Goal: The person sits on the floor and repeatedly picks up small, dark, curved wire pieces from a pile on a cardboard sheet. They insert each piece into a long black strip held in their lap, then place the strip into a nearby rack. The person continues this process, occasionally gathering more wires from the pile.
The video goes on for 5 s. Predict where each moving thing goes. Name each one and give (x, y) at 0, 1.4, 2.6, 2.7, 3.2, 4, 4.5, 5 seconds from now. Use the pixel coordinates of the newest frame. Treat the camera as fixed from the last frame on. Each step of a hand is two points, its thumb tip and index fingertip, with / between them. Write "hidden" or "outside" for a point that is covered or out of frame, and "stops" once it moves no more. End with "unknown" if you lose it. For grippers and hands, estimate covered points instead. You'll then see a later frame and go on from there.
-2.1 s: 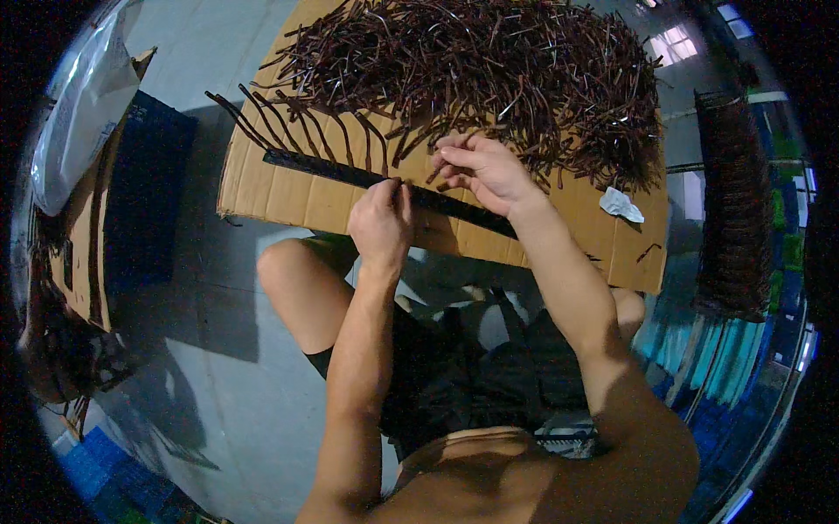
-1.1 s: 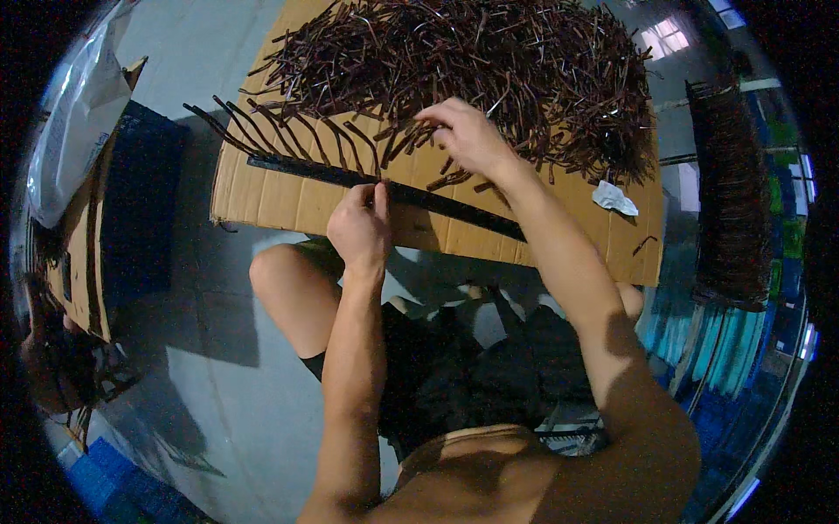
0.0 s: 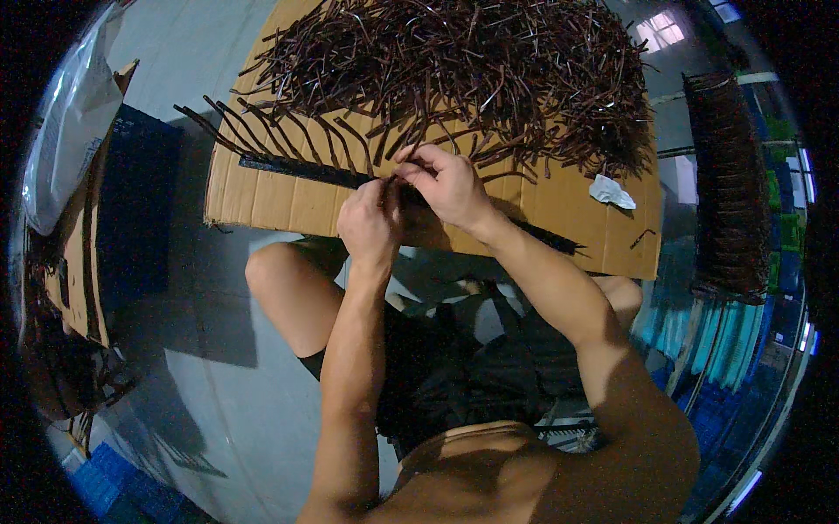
long black strip: (393, 187) (385, 186) (368, 181) (366, 181) (364, 180) (366, 180) (361, 178) (351, 178)
dark curved wire piece: (363, 141) (341, 137) hidden hidden hidden hidden hidden hidden
dark curved wire piece: (417, 148) (371, 141) (320, 136) (317, 136) (320, 134) (320, 134) hidden hidden
dark curved wire piece: hidden (411, 148) (346, 137) (344, 137) (347, 135) (348, 137) (341, 134) (323, 136)
dark curved wire piece: hidden hidden (410, 145) (403, 147) (421, 139) (417, 141) (380, 144) (347, 138)
right hand: (401, 169)/(399, 159) (395, 173)/(396, 166) (391, 168)/(397, 160) (387, 170)/(392, 163) (392, 169)/(394, 164) (393, 166)/(394, 163) (398, 164)/(390, 154) (419, 113)/(421, 111)

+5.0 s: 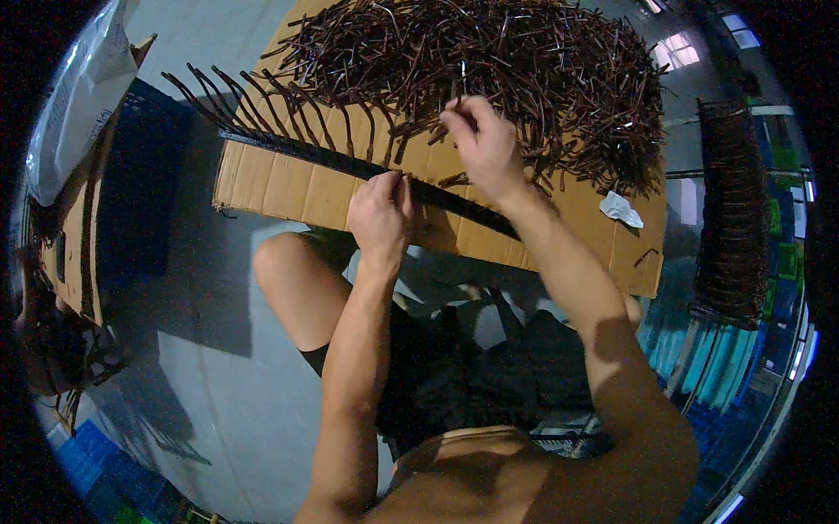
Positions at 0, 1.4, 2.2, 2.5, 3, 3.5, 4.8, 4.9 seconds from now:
long black strip: (372, 172) (379, 173) (376, 171) (376, 171) (369, 169) (369, 170) (356, 166) (357, 166)
dark curved wire piece: (454, 113) (385, 131) (385, 131) (378, 129) (374, 127) (368, 127) hidden hidden
dark curved wire piece: hidden (482, 143) (456, 144) (408, 137) (393, 133) (389, 133) (368, 129) (369, 129)
dark curved wire piece: hidden hidden hidden hidden (444, 156) (441, 163) (388, 134) (389, 134)
left hand: (405, 178)/(394, 174) (418, 183)/(410, 180) (420, 183)/(414, 182) (413, 178)/(403, 180) (426, 185)/(418, 183) (425, 184)/(419, 187) stops
right hand: (450, 113)/(451, 112) (490, 149)/(487, 141) (443, 162)/(444, 155) (446, 156)/(440, 143) (449, 157)/(441, 142) (442, 175)/(439, 164) (468, 156)/(458, 147) (469, 156)/(458, 146)

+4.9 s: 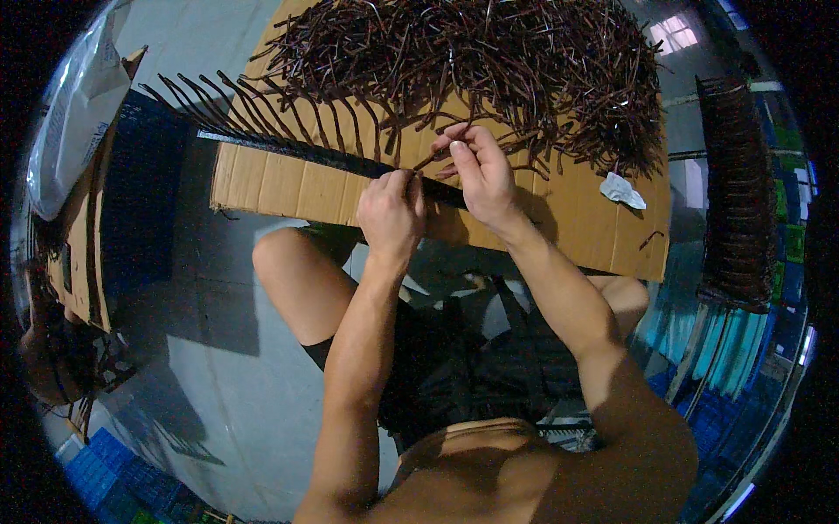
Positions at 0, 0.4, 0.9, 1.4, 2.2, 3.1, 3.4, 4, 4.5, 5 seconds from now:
long black strip: (346, 161) (344, 161) (335, 164) (330, 163) (317, 163) (313, 158) (309, 155) (308, 154) (305, 155) (298, 151)
dark curved wire piece: (376, 127) (374, 127) (355, 134) (345, 128) hidden hidden hidden hidden hidden hidden
dark curved wire piece: (454, 139) (445, 141) (376, 141) (367, 133) (341, 135) hidden hidden hidden hidden hidden
dark curved wire piece: hidden hidden hidden (435, 132) (381, 137) (375, 130) (369, 133) (354, 126) (352, 128) hidden
dark curved wire piece: hidden hidden hidden hidden hidden (428, 133) (413, 137) (375, 133) (372, 134) (342, 128)
dark curved wire piece: hidden hidden hidden hidden hidden hidden hidden (418, 113) (431, 130) (364, 130)
left hand: (416, 178)/(409, 181) (417, 179)/(410, 181) (391, 179)/(384, 180) (394, 179)/(385, 176) (387, 180)/(379, 180) (392, 180)/(387, 180) (392, 181)/(386, 180) (397, 179)/(387, 179) (394, 180)/(389, 178) (375, 172)/(369, 175)
right hand: (456, 143)/(445, 134) (452, 142)/(440, 136) (399, 116)/(404, 115) (430, 151)/(433, 141) (393, 173)/(391, 165) (404, 162)/(403, 154) (398, 168)/(400, 161) (403, 134)/(421, 112) (408, 161)/(405, 151) (458, 101)/(445, 91)

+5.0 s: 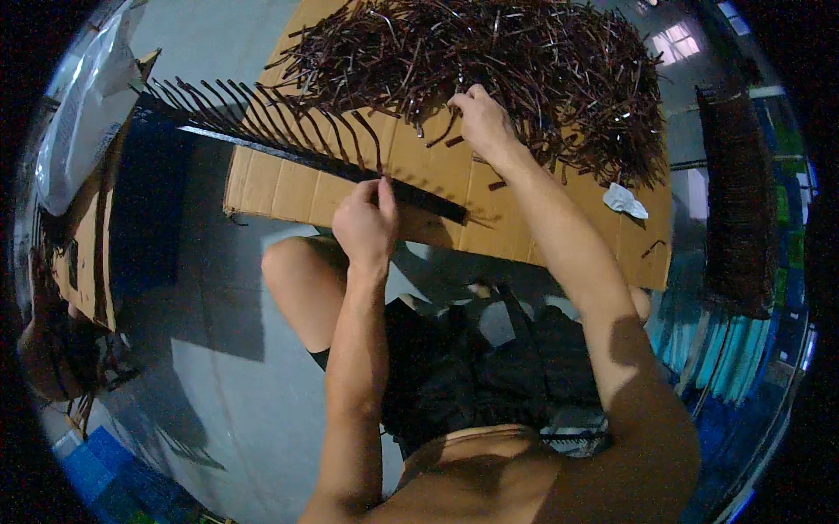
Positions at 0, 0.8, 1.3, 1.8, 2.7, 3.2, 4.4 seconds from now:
dark curved wire piece: (451, 123) (435, 144) (403, 149) (402, 146) (398, 146) (394, 146) (402, 154)
dark curved wire piece: hidden (472, 136) (468, 139) (449, 151) (419, 155) (417, 155) (425, 164)
dark curved wire piece: hidden hidden hidden hidden (492, 164) (458, 159) (481, 161)
left hand: (386, 182)/(380, 184) (403, 186)/(394, 192) (419, 195)/(411, 193) (413, 193)/(408, 193) (430, 200)/(419, 197) (428, 201)/(421, 204) (439, 208)/(433, 206)
right hand: (466, 115)/(454, 105) (415, 167)/(413, 161) (459, 135)/(469, 136) (435, 166)/(440, 152) (479, 153)/(487, 145) (440, 189)/(441, 182) (447, 196)/(453, 189)

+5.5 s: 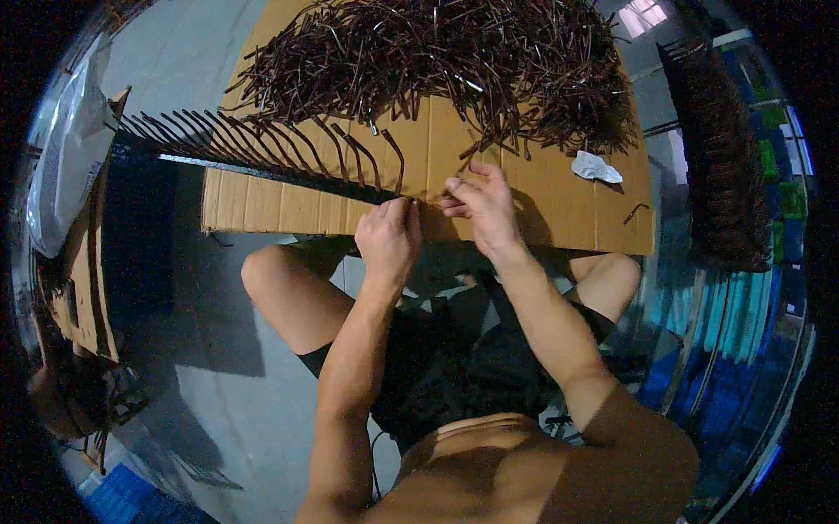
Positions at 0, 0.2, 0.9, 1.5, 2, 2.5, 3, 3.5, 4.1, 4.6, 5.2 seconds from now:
long black strip: (278, 174) (288, 170) (316, 176) (516, 231) (710, 327) (732, 304) (738, 313) (738, 313) hidden hidden hidden
long black strip: hidden hidden hidden hidden hidden hidden hidden (665, 439) (614, 251) (446, 185) (456, 185)
dark curved wire piece: (461, 173) (460, 149) (433, 183) (635, 274) (752, 336) hidden hidden hidden hidden hidden hidden
left hand: (416, 205)/(406, 206) (414, 198)/(408, 203) (409, 213)/(402, 204) (279, 166)/(266, 148) (515, 239)/(523, 227) (661, 291)/(664, 283) (651, 270)/(645, 266) (540, 248)/(537, 260) (382, 204)/(395, 182) (276, 190)/(277, 183) (315, 181)/(314, 175)
right hand: (454, 180)/(461, 169) (431, 186)/(435, 173) (411, 203)/(412, 193) (601, 277)/(602, 268) (718, 326)/(719, 325) (720, 293)/(718, 293) (696, 319)/(701, 320) (670, 430)/(685, 437) (628, 328)/(658, 280) (412, 202)/(389, 178) (427, 72)/(432, 21)

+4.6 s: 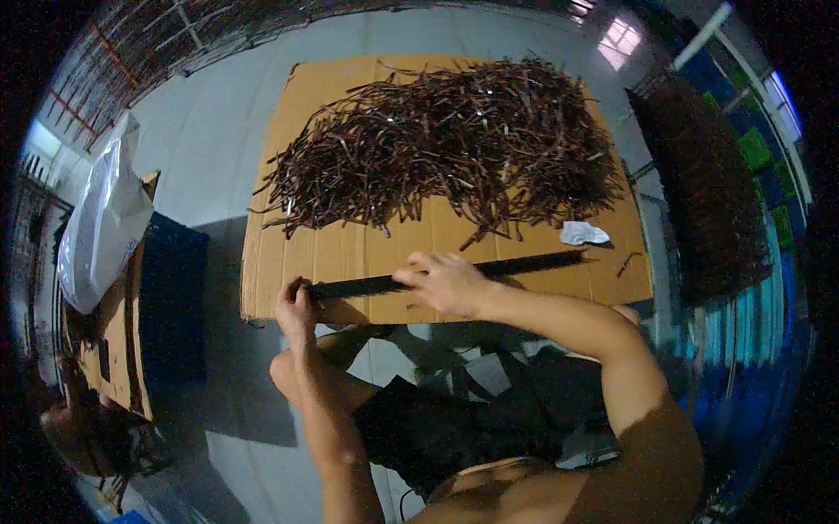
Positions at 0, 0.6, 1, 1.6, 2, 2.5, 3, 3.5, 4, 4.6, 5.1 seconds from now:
long black strip: (448, 274) (457, 273) (466, 271) (463, 275) (448, 276) (451, 274) (457, 272) (461, 272) (461, 272) (476, 270) (478, 268)
dark curved wire piece: hidden hidden hidden hidden hidden (361, 223) (344, 241) (321, 250) (325, 243) (348, 238) (345, 238)
dark curved wire piece: hidden hidden hidden hidden hidden hidden hidden hidden (433, 195) (383, 234) (380, 235)
left hand: (302, 285)/(303, 278) (336, 278)/(335, 272) (346, 276)/(344, 271) (357, 288)/(352, 283) (327, 285)/(320, 284) (331, 282)/(325, 282) (341, 277)/(336, 277) (339, 279)/(335, 281) (354, 275)/(345, 273) (369, 267)/(365, 271) (370, 267)/(364, 267)
right hand: (420, 293)/(398, 275) (423, 170)/(421, 121) (433, 162)/(425, 120) (385, 190)/(403, 157) (404, 226)/(403, 221) (372, 221)/(367, 212) (336, 259)/(339, 251) (336, 276)/(337, 261) (434, 200)/(428, 190) (372, 250)/(373, 243) (372, 249)/(374, 241)

